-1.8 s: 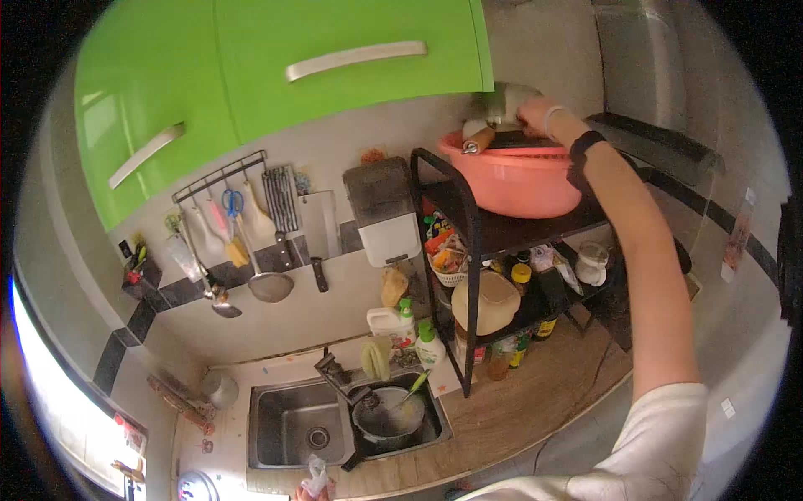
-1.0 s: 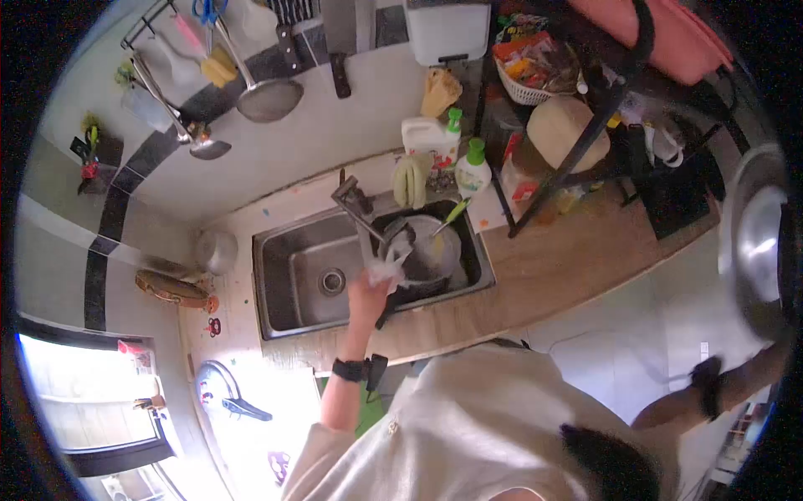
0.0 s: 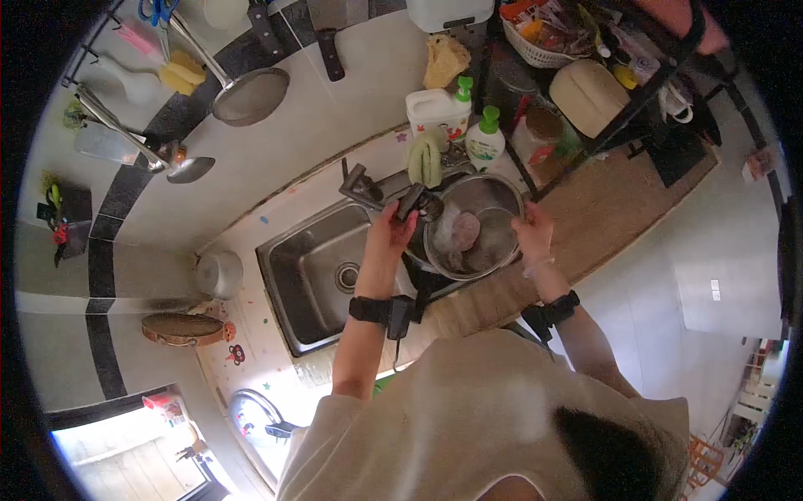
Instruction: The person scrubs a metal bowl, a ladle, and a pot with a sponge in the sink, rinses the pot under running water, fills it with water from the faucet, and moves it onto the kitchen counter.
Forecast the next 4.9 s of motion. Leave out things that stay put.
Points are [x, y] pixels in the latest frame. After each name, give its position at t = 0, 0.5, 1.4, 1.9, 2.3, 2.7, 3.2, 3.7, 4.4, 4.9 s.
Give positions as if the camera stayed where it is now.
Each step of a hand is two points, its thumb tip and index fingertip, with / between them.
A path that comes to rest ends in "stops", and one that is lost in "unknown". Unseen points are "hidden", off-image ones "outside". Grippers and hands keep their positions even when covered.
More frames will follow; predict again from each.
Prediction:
stainless steel bowl: [474, 225] [452, 212] [448, 219] [447, 223] [447, 228] [450, 233] [443, 233] [451, 235] [451, 234] [462, 227]
dark metal swivel faucet: [391, 204] [378, 212] [378, 217] [377, 216] [379, 216] stops
left hand: [392, 202]/[399, 203] [343, 188]/[344, 185] [349, 178]/[342, 185] [346, 179]/[339, 188] [348, 179]/[343, 190] [400, 238]/[397, 247] [399, 253]/[389, 244] [404, 250]/[396, 242] [358, 220]/[363, 222] [340, 161]/[342, 162]
right hand: [517, 218]/[520, 203] [491, 208]/[494, 189] [484, 213]/[491, 199] [479, 220]/[486, 205] [481, 225]/[490, 208] [484, 229]/[492, 211] [485, 230]/[490, 221] [491, 246]/[494, 237] [490, 244]/[490, 242] [500, 241]/[502, 244]

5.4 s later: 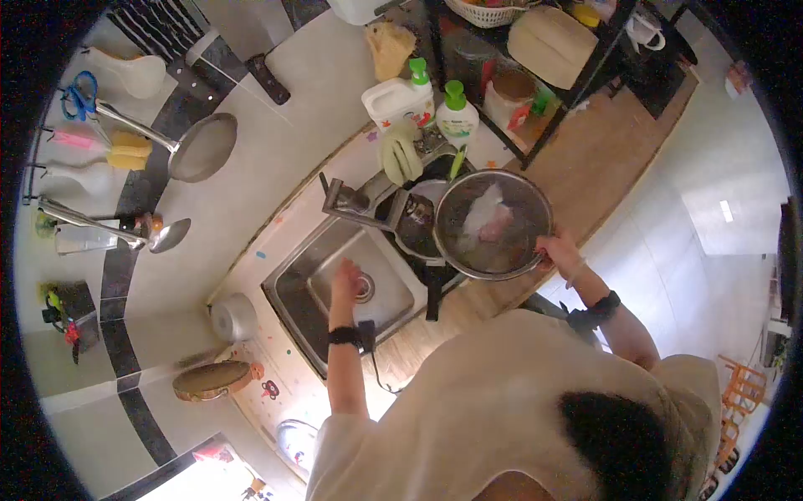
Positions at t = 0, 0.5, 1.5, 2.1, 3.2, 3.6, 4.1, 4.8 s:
stainless steel bowl: [493, 224] [524, 240] [532, 214] [549, 206] [619, 128] stops
clear plastic bag of meat: [488, 218] [531, 229] [496, 230] [488, 198] [613, 122] stops
dark metal swivel faucet: [366, 217] [366, 217] [366, 217] [366, 217] [366, 217] [366, 217] [365, 211] [302, 198]
metal pot with black handle: [422, 225] [422, 225] [422, 225] [422, 225] [435, 220] [434, 221] [446, 208] [390, 280]
left hand: [345, 260]/[352, 261] [521, 270]/[539, 254] [514, 260]/[510, 246] [514, 218]/[521, 192] [433, 262]/[424, 265] [435, 258]/[432, 257] [429, 250]/[426, 256] [364, 330]/[366, 333]
right hand: [536, 240]/[537, 231] [562, 269]/[561, 264] [566, 234]/[563, 237] [584, 227]/[578, 217] [627, 156]/[623, 156] [567, 201]/[556, 189] [413, 211]/[405, 220] [287, 153]/[292, 162]

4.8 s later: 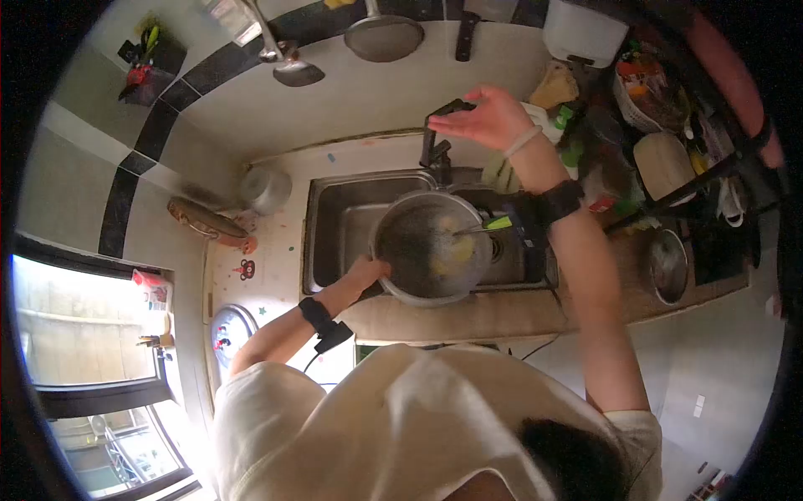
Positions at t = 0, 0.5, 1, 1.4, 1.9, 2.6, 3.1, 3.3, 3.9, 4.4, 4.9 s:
dark metal swivel faucet: [435, 129] [406, 115] [426, 113] stops
metal pot with black handle: [432, 248] [375, 229] [395, 238] [389, 236] stops
ladle with green handle: [481, 228] [481, 228] [481, 228] [391, 202] [349, 248] [353, 246] [361, 241] [355, 242] [355, 247] [358, 261] [364, 256]
yellow sponge cloth: [454, 252] [454, 252] [454, 252] [454, 252] [414, 264] [394, 280] [403, 249] [403, 252] [380, 250] [398, 258] [401, 267]
left hand: [387, 268]/[386, 272] [338, 243]/[339, 249] [360, 252]/[358, 255] [349, 237]/[338, 231] [354, 250]/[355, 252] [364, 243]/[364, 246] [365, 260]/[363, 256] [354, 264]/[352, 260] [346, 266]/[348, 261] [342, 287]/[345, 275] [368, 266]/[369, 261]
right hand: [473, 87]/[465, 97] [432, 91]/[421, 102] [477, 155]/[472, 149] [414, 204]/[425, 201] [391, 228]/[392, 217] [365, 237]/[366, 233] [383, 226]/[392, 216] [384, 225]/[389, 221] [367, 215]/[367, 219] [380, 208]/[375, 216] [382, 235]/[377, 239]

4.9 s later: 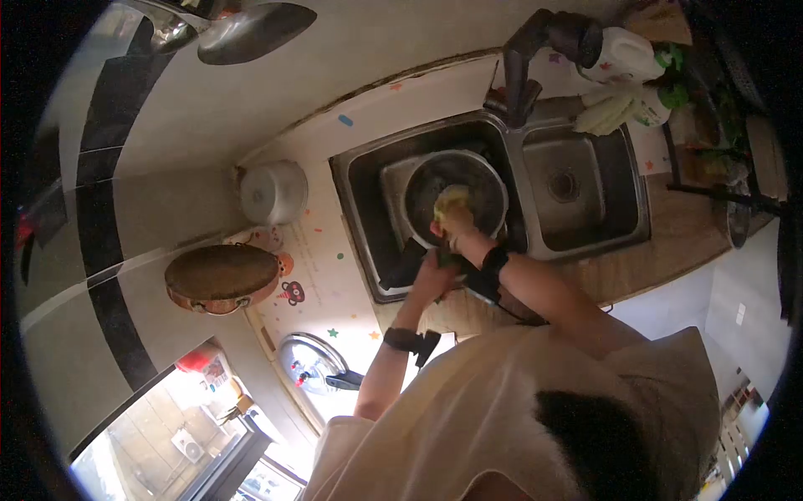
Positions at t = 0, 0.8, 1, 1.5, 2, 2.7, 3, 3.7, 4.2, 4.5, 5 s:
ladle with green handle: [444, 248] [424, 237] [436, 233] [449, 251] [432, 257] [428, 251] [427, 235] [443, 246] [450, 259] [440, 242] [444, 247]
yellow sponge cloth: [452, 203] [466, 200] [459, 215] [443, 196] [457, 187] [443, 184] [439, 177] [453, 209] [452, 192] [446, 178] [431, 202]
left hand: [455, 262]/[451, 251] [431, 267]/[418, 259] [446, 267]/[432, 252] [457, 274]/[444, 257] [429, 298]/[423, 275] [422, 289]/[416, 271] [428, 268]/[421, 258] [446, 232]/[454, 234] [454, 257]/[455, 262] [438, 257]/[442, 259] [449, 268]/[448, 258]
right hand: [450, 206]/[445, 211] [458, 198]/[457, 196] [461, 208]/[454, 210] [441, 187]/[437, 191] [452, 191]/[453, 177] [445, 186]/[441, 172] [451, 181]/[446, 162] [450, 219]/[448, 216] [450, 197]/[456, 199] [464, 193]/[463, 176] [433, 209]/[434, 191]

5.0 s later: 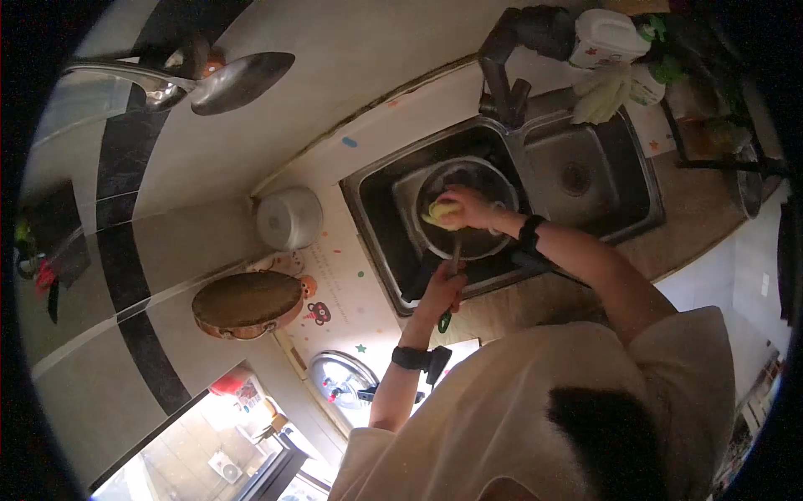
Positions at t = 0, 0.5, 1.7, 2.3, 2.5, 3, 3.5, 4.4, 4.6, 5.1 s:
dark metal swivel faucet: [501, 50] [501, 50] [501, 50] [501, 50] [501, 50] [501, 50] [501, 50] [501, 50] [501, 50] [580, 101]
ladle with green handle: [455, 257] [459, 280] [462, 271] [448, 246] [434, 234] [452, 240] [446, 262] [493, 263] [549, 243] [618, 207]
yellow sponge cloth: [440, 213] [461, 225] [465, 205] [480, 226] [469, 215] [461, 184] [442, 213] [480, 211] stops
left hand: [464, 276]/[463, 266] [463, 310]/[465, 299] [462, 261]/[471, 262] [459, 289]/[446, 281] [447, 278]/[435, 267] [463, 278]/[456, 267] [446, 295]/[443, 280] [500, 284]/[505, 292] [544, 260]/[526, 264] [623, 126]/[600, 107]
right hand: [444, 220]/[443, 202] [453, 221]/[450, 209] [463, 224]/[461, 223] [473, 218]/[472, 212] [476, 215]/[470, 210] [448, 198]/[456, 183] [458, 220]/[441, 216] [487, 250]/[480, 254] [549, 234]/[543, 243] [617, 197]/[616, 202]

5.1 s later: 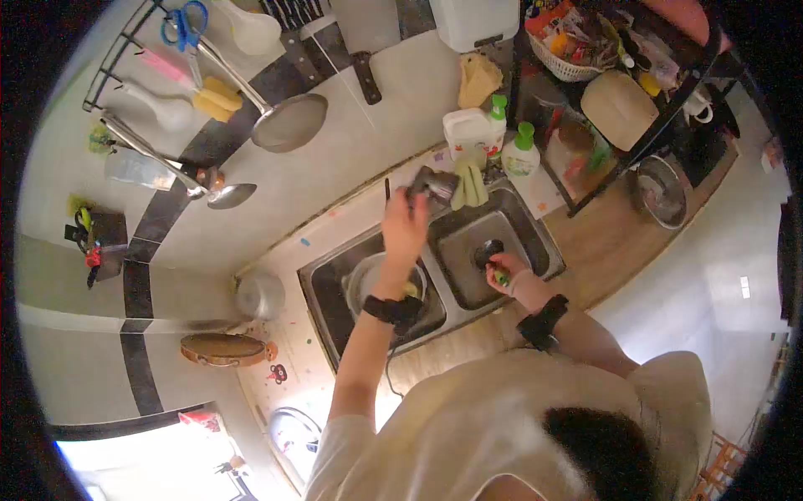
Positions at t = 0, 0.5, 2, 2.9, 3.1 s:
dark metal swivel faucet: [420, 190] [431, 224] stops
ladle with green handle: [496, 264] [489, 253] [501, 256] [528, 272] [531, 265]
left hand: [422, 198]/[409, 191] [372, 183]/[368, 184] [499, 245]/[501, 248] [509, 248]/[507, 248] [506, 258]/[501, 255]
right hand: [493, 256]/[493, 261] [493, 246]/[486, 247] [509, 269]/[504, 258] [559, 289]/[553, 277] [557, 286]/[557, 279]

